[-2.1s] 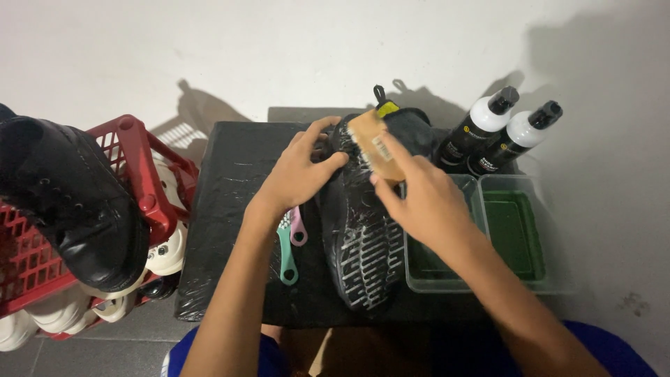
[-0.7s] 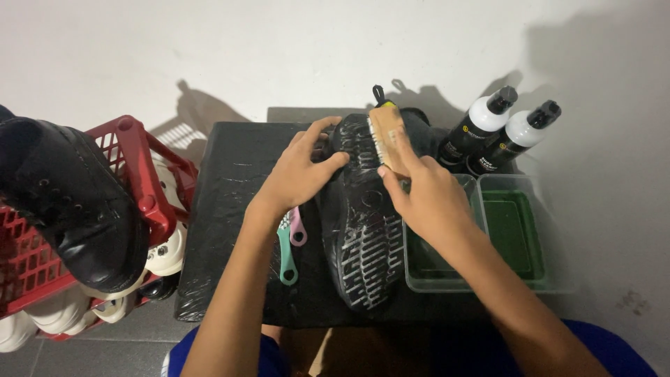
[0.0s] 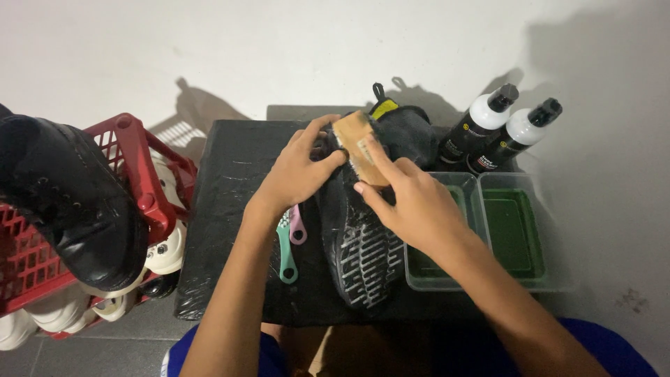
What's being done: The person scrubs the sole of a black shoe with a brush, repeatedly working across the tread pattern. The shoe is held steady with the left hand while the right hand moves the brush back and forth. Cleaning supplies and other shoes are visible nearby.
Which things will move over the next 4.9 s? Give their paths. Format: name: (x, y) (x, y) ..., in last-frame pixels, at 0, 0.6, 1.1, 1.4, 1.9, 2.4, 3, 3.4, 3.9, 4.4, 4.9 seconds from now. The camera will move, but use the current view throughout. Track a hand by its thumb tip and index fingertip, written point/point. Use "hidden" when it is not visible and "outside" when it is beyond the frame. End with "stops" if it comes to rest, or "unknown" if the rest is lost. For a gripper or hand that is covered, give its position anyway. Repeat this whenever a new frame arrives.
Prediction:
wooden scrub brush: (362, 149) (386, 141) (392, 142) (370, 144) (379, 143) (386, 143) (374, 152) (371, 155) (382, 151) (371, 155) (379, 151)
right hand: (363, 190)/(369, 141) (377, 174)/(393, 129) (379, 175)/(398, 134) (367, 187)/(378, 136) (372, 182)/(386, 135) (375, 179)/(393, 135) (371, 197)/(378, 143) (369, 197)/(375, 146) (377, 192)/(385, 141) (371, 201)/(375, 149) (373, 193)/(384, 140)

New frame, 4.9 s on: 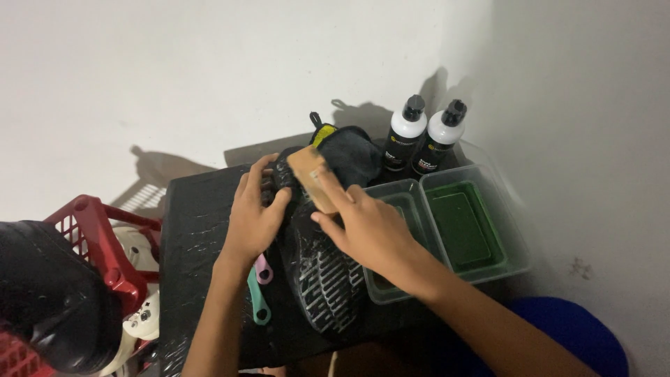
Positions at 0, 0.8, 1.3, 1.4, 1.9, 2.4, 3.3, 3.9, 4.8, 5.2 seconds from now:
right hand: (317, 220)/(318, 169) (314, 221)/(317, 172) (316, 219)/(323, 173) (310, 229)/(314, 179) (309, 231)/(311, 180) (312, 225)/(315, 177) (319, 220)/(322, 173) (311, 230)/(310, 180) stops

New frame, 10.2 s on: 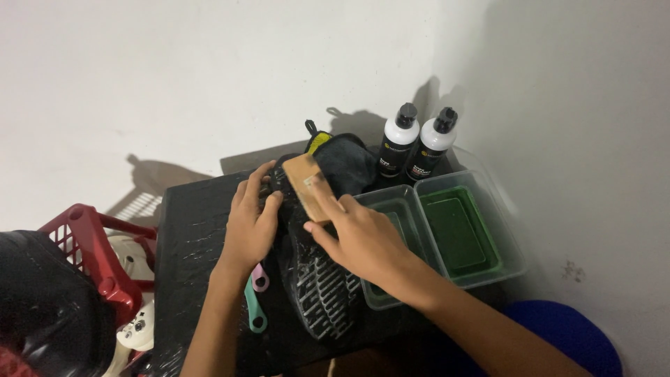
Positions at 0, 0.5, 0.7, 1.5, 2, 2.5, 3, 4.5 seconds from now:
right hand: (310, 229)/(311, 182) (309, 230)/(310, 184) (307, 230)/(308, 182) (304, 238)/(304, 197) (311, 229)/(309, 187) (315, 224)/(314, 181) stops

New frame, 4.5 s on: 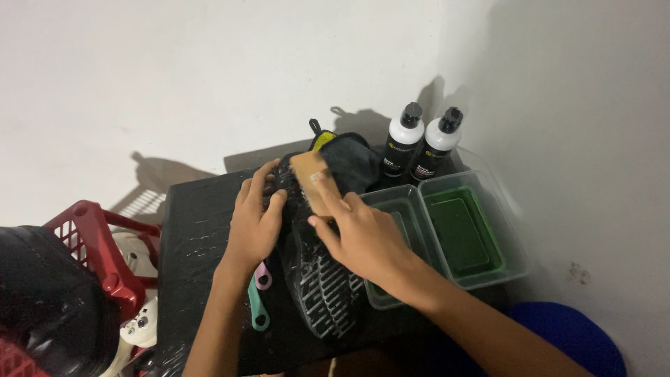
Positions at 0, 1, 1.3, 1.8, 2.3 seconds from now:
right hand: (314, 223)/(317, 179) (309, 227)/(314, 181) (316, 219)/(324, 175) (314, 226)/(321, 177) (311, 238)/(309, 188)

